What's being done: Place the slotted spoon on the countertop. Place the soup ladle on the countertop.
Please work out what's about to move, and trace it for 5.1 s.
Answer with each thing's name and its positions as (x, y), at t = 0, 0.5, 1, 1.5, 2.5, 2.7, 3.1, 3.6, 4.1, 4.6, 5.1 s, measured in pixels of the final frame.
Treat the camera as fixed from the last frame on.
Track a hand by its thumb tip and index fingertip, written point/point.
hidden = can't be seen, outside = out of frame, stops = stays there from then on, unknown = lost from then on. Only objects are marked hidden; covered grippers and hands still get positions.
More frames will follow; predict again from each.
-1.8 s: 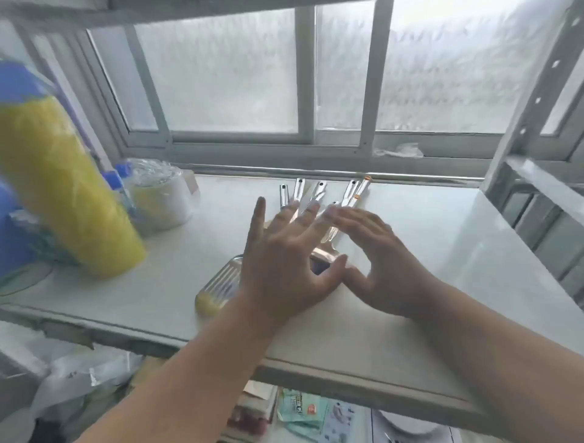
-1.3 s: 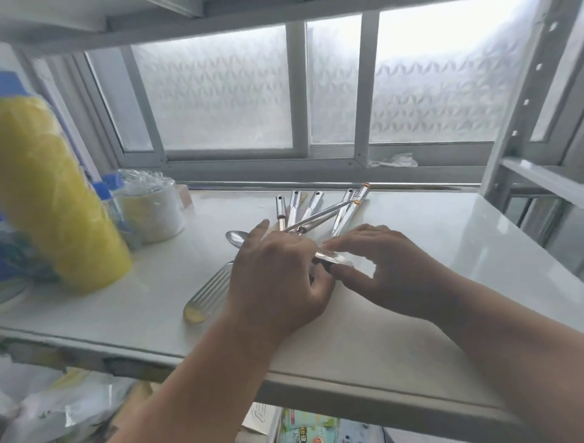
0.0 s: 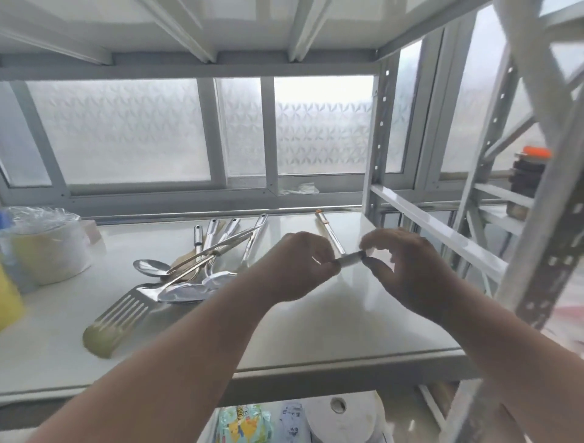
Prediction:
orange-handled steel slotted spoon: (339, 248) (378, 260) (399, 260) (409, 263) (336, 253) stops
small steel soup ladle: (182, 264) (182, 264) (182, 264) (182, 264) (182, 264) (182, 264) (175, 268) (237, 190) (344, 210) (357, 245) (356, 253)
left hand: (337, 264)/(332, 269) (377, 280)/(372, 285) (385, 277)/(391, 280) (384, 286)/(404, 285) (159, 277)/(158, 249) (144, 290)/(146, 273) (153, 257)/(148, 243) (205, 223)/(209, 217) (331, 228)/(332, 228) (353, 252)/(355, 260) (368, 265)/(363, 269)
right hand: (365, 262)/(362, 253) (397, 288)/(394, 280) (403, 279)/(418, 280) (408, 277)/(423, 284) (186, 275)/(188, 246) (167, 283)/(165, 253) (178, 280)/(173, 263) (226, 249)/(221, 210) (359, 240)/(350, 233) (380, 256)/(376, 252) (390, 290)/(400, 273)

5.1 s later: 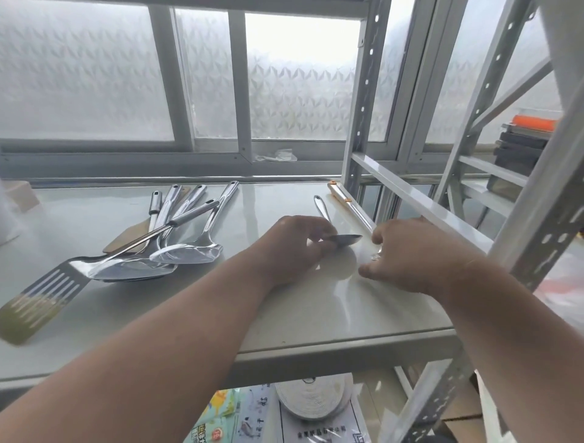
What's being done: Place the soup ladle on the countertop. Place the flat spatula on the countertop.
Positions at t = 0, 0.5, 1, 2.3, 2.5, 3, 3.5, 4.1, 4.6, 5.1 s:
flat steel spatula: (206, 231) (206, 231) (206, 231) (206, 231) (67, 239) (126, 240) (248, 239) (292, 236) (300, 238) (300, 239)
large steel slotted turner: (99, 262) (99, 262) (99, 262) (57, 235) (48, 240) (91, 227) (9, 266) stops
left hand: (341, 240)/(336, 243) (321, 235)/(335, 240) (326, 241)/(338, 243) (63, 243)/(84, 226) (59, 243)/(74, 227) (93, 242)/(96, 228) (247, 237)/(253, 228) (293, 236)/(298, 227) (299, 235)/(303, 225) (300, 236)/(302, 226)
right hand: (364, 267)/(375, 248) (364, 261)/(368, 263) (346, 254)/(360, 235) (83, 253)/(94, 263) (64, 262)/(78, 271) (141, 265)/(161, 277) (262, 268)/(276, 276) (307, 268)/(306, 274) (304, 271)/(312, 268) (304, 272)/(311, 273)

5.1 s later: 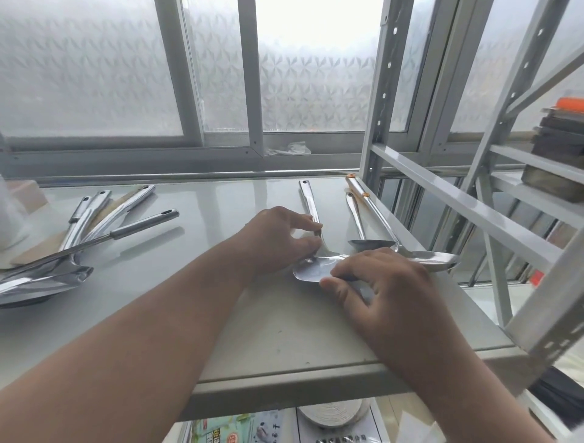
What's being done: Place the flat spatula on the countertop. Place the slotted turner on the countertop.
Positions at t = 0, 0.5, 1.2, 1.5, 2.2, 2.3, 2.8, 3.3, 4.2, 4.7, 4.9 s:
flat steel spatula: (68, 249) (68, 249) (68, 249) (68, 249) (68, 249) (68, 249) (68, 249) (37, 253) (39, 217) (257, 201) (279, 221)
large steel slotted turner: (20, 270) (20, 270) (23, 274) (26, 273) (188, 182) (212, 185) (177, 226) (119, 235) (128, 232) stops
left hand: (319, 238)/(321, 226) (273, 213)/(278, 199) outside outside (165, 184)/(167, 184) (187, 191)/(194, 186) (142, 248)/(156, 230) (23, 259)/(44, 252) (14, 226)/(43, 223) (249, 212)/(256, 206) (274, 233)/(280, 232)
right hand: (328, 281)/(336, 282) (270, 275)/(277, 265) (16, 276)/(24, 259) (20, 273)/(34, 255) (161, 239)/(168, 191) (196, 238)/(201, 195) (151, 280)/(165, 264) (77, 282)/(93, 250) (44, 230)/(58, 243) (265, 217)/(261, 217) (301, 241)/(295, 234)

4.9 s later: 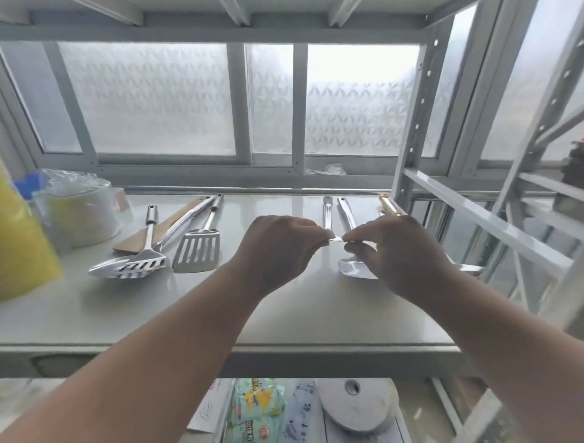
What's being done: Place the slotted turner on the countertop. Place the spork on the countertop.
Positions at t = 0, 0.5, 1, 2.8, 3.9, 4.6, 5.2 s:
flat steel spatula: (328, 228) (325, 241) (329, 243) (324, 233) stops
flat steel spatula: (164, 239) (164, 239) (164, 239) (140, 244) (87, 216) (235, 179) (301, 231)
small steel slotted turner: (148, 248) (148, 248) (148, 248) (136, 250) (170, 233) (168, 238) (166, 243)
left hand: (327, 237)/(331, 236) (328, 270)/(320, 269) (333, 271)/(325, 272) (112, 273)/(121, 266) (13, 233)/(19, 237) (212, 209)/(217, 203) (283, 250)/(282, 243)
right hand: (348, 245)/(343, 239) (343, 264)/(348, 258) (344, 271)/(355, 265) (133, 277)/(137, 276) (195, 259)/(171, 254) (256, 213)/(254, 219) (320, 260)/(319, 253)

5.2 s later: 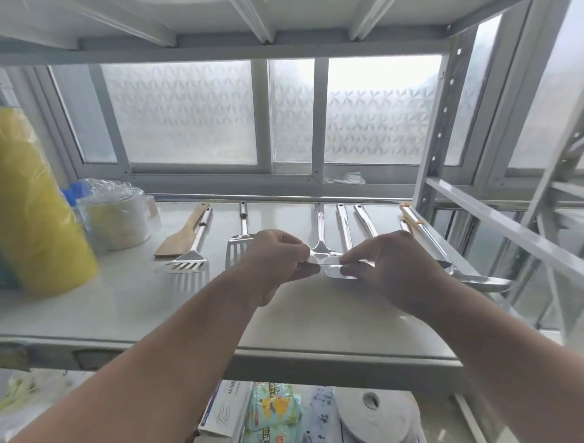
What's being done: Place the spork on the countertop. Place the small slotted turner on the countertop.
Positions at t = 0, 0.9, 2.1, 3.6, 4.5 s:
flat steel spatula: (321, 239) (310, 247) (300, 237) stops
large steel slotted turner: (244, 236) (244, 236) (241, 236) (262, 245) (260, 235)
left hand: (303, 258)/(302, 251) (293, 266)/(291, 260) (229, 227)/(228, 223) (248, 252)/(248, 268) (240, 234)/(243, 249)
right hand: (340, 269)/(339, 261) (317, 272)/(324, 263) (215, 257)/(236, 253) (258, 270)/(264, 265) (255, 261)/(252, 247)

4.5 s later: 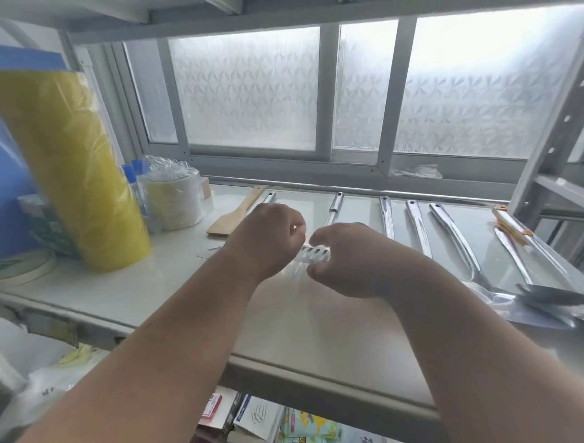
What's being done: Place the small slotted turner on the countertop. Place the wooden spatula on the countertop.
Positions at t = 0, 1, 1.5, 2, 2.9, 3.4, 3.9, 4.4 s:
large steel slotted turner: (325, 232) (318, 222) stops
small steel slotted turner: (266, 202) (289, 216) (310, 225) (301, 233) (301, 233) (295, 236) stops
wooden spatula: (237, 214) (237, 214) (237, 214) (246, 205) (268, 222) (267, 220) (268, 214) (268, 214)
left hand: (297, 227)/(299, 244) (277, 226)/(273, 218) (292, 244)/(292, 240) (244, 210)/(247, 206) (262, 234)/(269, 230) (273, 232)/(273, 232) (281, 243)/(296, 237) (281, 240)/(283, 248)
right hand: (313, 261)/(310, 244) (297, 233)/(295, 242) (290, 246)/(298, 249) (293, 258)/(301, 252) (311, 261)/(302, 260) (314, 263)/(301, 269) (304, 262)/(286, 256) (301, 262)/(290, 259)

